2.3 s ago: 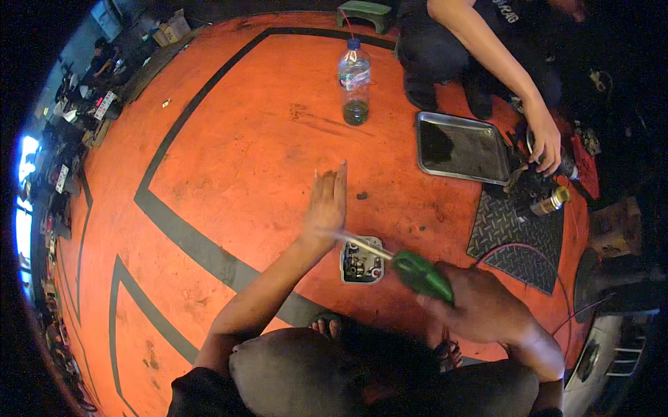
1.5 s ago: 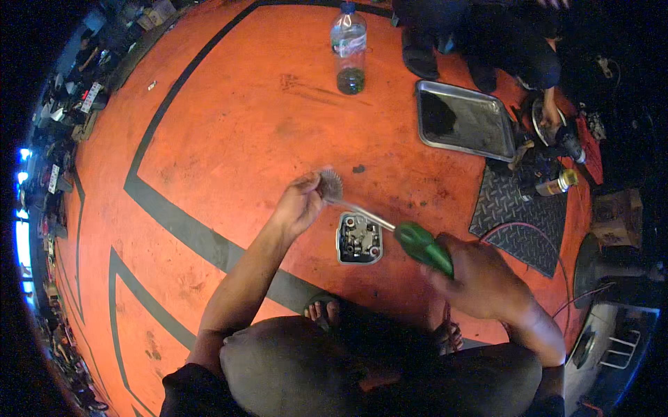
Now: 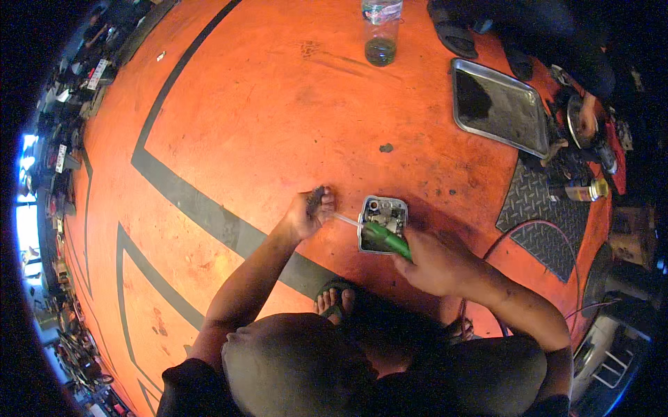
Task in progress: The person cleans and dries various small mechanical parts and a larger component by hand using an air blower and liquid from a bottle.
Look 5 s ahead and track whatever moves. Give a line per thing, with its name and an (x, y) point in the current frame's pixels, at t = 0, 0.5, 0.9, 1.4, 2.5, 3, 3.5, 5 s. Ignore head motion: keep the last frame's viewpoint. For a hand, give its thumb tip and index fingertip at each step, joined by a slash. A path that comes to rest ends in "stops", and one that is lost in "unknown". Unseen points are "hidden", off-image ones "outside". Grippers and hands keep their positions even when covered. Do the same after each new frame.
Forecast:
green air blow gun: (386, 240) (434, 244) (472, 255) (491, 258) (482, 237) (458, 233) (435, 226) (420, 232)
metal rocker arm: hidden hidden hidden hidden hidden (335, 151) (311, 158) (340, 179)
left hand: (321, 189)/(325, 190) (317, 189)/(312, 195) (361, 223)/(359, 206) (376, 237)/(376, 218) (392, 237)/(397, 224) (326, 139)/(340, 142) (305, 142)/(319, 160) (335, 158)/(346, 175)
right hand: (399, 259)/(408, 243) (440, 266)/(447, 255) (467, 288)/(457, 278) (480, 294)/(468, 280) (473, 267)/(475, 275) (462, 264)/(463, 231) (450, 265)/(445, 215) (441, 263)/(441, 218)

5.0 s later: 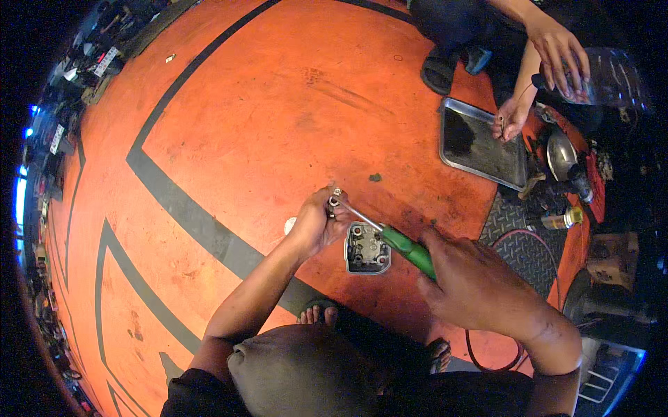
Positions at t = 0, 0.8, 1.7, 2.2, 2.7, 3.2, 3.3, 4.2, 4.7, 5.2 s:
green air blow gun: (407, 249) (540, 215) (455, 250) (429, 254) (428, 252) (417, 266) (418, 250) (468, 245) (471, 270) (475, 267)
metal rocker arm: (334, 202) (338, 199) (308, 180) (311, 195) (312, 195) (313, 195) (313, 194) hidden hidden (287, 227)
left hand: (331, 182)/(340, 199) (335, 175)/(341, 195) (295, 154)/(303, 167) (312, 163)/(319, 176) (314, 168)/(320, 177) (309, 170)/(317, 176) (310, 171)/(318, 176) (304, 202)/(305, 212) (325, 223)/(321, 210) (353, 247)/(359, 239)
right hand: (425, 275)/(425, 238) (488, 241)/(506, 219) (459, 272)/(467, 253) (439, 279)/(448, 257) (438, 274)/(453, 259) (430, 289)/(440, 266) (430, 276)/(446, 256) (447, 289)/(445, 285) (459, 297)/(457, 306) (463, 292)/(462, 299)

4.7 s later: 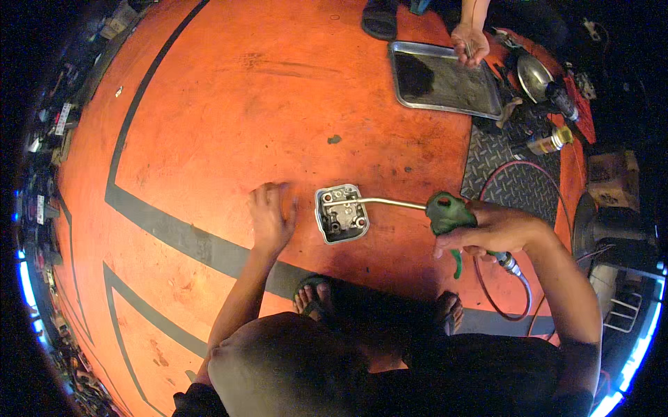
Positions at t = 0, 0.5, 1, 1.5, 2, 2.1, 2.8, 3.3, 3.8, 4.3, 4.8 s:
green air blow gun: (449, 213) (455, 207) (446, 209) (376, 230) (362, 226) (357, 235) (359, 228) (358, 218) (356, 220) (353, 211) (338, 210)
metal rocker arm: hidden hidden (302, 190) (283, 193) (285, 190) (286, 190) (283, 198) (276, 192) (279, 196) (277, 191) (265, 193)
square metal valve cover: (341, 214) (345, 214) (328, 216) stops
left hand: (292, 200)/(284, 188) (329, 217)/(333, 207) (295, 177)/(301, 182) (273, 169)/(294, 176) (276, 174)/(294, 181) (279, 174)/(289, 186) (273, 178)/(295, 180) (268, 176)/(282, 175) (269, 176)/(288, 175) (267, 176)/(286, 172) (256, 174)/(272, 170)
right hand: (439, 246)/(444, 256) (445, 239)/(450, 247) (438, 238)/(447, 234) (383, 244)/(403, 229) (371, 244)/(385, 229) (372, 254)/(383, 237) (370, 248)/(383, 230) (366, 244)/(386, 227) (375, 237)/(383, 227) (358, 239)/(376, 225) (349, 244)/(375, 225)

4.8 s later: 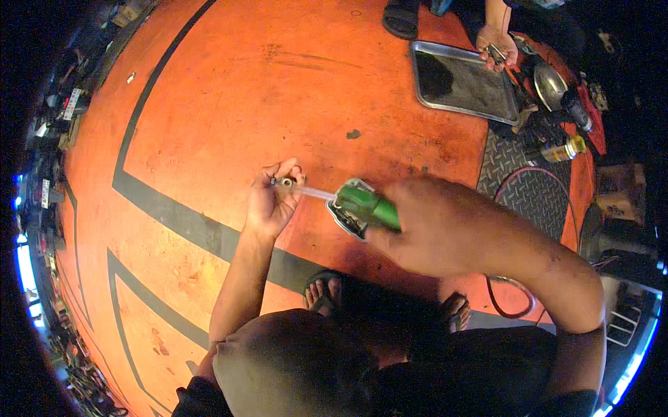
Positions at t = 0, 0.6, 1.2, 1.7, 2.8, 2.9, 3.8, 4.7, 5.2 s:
green air blow gun: (365, 204) (372, 193) (378, 201) (378, 192) (417, 176) (418, 174) (414, 174) (391, 187) (396, 189)
metal rocker arm: (284, 183) (277, 178) (257, 179) hidden hidden (268, 198) stops
square metal valve cover: (349, 217) (349, 217) (349, 217) (349, 217) (349, 217) (349, 217) (363, 207) (356, 207) (356, 207)
left hand: (275, 163)/(292, 160) (272, 160)/(289, 157) (263, 164)/(259, 189) (295, 166)/(291, 180) (287, 194)/(281, 182) (320, 204)/(320, 192) (368, 219)/(367, 218) (297, 146)/(301, 146) (293, 146)/(294, 151)
right hand: (376, 238)/(401, 221) (378, 226)/(398, 216) (380, 237)/(403, 227) (377, 217)/(398, 206) (404, 210)/(416, 205) (404, 208)/(413, 203) (400, 209)/(416, 207) (399, 214)/(418, 205) (391, 214)/(410, 202)

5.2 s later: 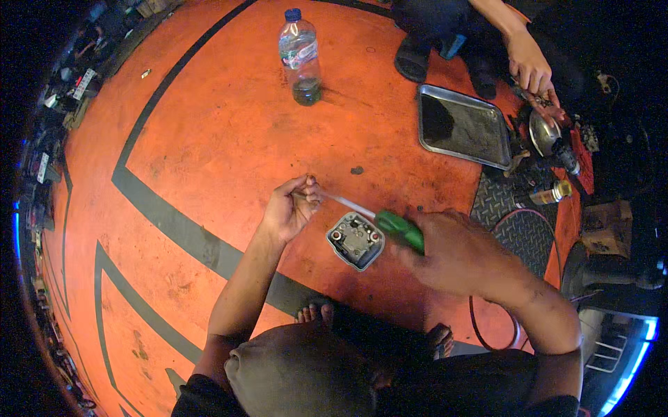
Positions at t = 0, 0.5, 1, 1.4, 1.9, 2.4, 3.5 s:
green air blow gun: (400, 229) (425, 220) (456, 220) (451, 212) (465, 208) (460, 204) (450, 222)
short dark metal pin: (309, 188) (299, 209) (288, 232) (280, 250) stops
left hand: (303, 176)/(303, 182) (260, 197)/(264, 207) (301, 227)/(298, 217) (333, 239)/(330, 228) (332, 234)/(329, 229) (319, 218)/(319, 214) (344, 236)/(346, 227)
right hand: (395, 251)/(410, 241) (413, 253)/(429, 248) (441, 242)/(458, 246) (438, 243)/(449, 237) (448, 233)/(458, 239) (442, 233)/(451, 234) (441, 240)/(440, 224)

